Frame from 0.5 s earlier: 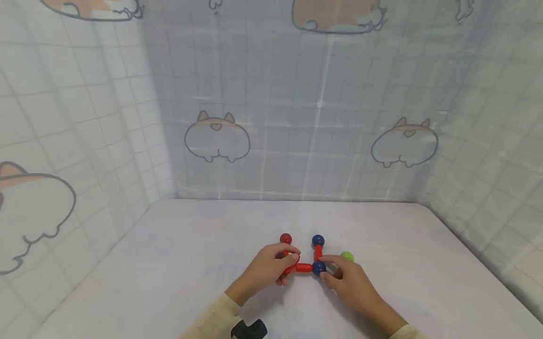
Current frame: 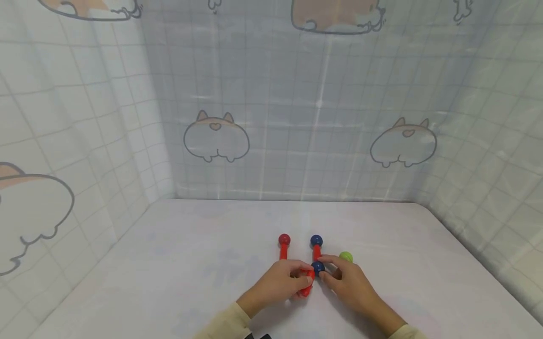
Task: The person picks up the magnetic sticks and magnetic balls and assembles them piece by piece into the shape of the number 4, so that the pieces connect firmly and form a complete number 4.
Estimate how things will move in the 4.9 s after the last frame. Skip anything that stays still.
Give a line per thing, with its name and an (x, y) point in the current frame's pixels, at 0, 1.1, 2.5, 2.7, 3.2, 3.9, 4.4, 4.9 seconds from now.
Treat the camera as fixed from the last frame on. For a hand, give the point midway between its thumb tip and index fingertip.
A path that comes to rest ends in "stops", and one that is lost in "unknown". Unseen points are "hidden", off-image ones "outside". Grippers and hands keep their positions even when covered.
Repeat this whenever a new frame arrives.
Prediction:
left hand: (307, 280) (312, 285) (313, 287) (314, 288) (315, 288) (314, 291) (296, 272) (277, 266)
right hand: (311, 271) (312, 270) (312, 271) (312, 270) (312, 270) (312, 269) (311, 270) (334, 255)

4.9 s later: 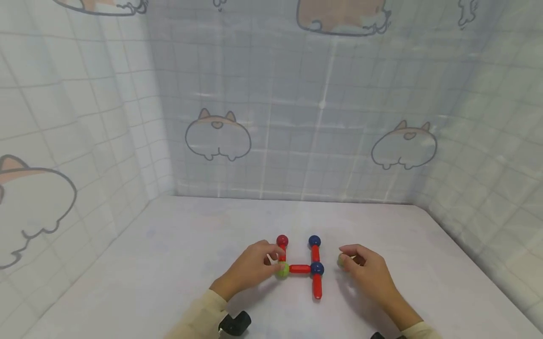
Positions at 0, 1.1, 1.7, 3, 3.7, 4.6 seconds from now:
green magnetic ball: (344, 260) (346, 261) (338, 269) (326, 298) (321, 302) (321, 298)
right hand: (334, 255) (339, 261) (329, 268) (317, 302) (312, 306) (310, 303)

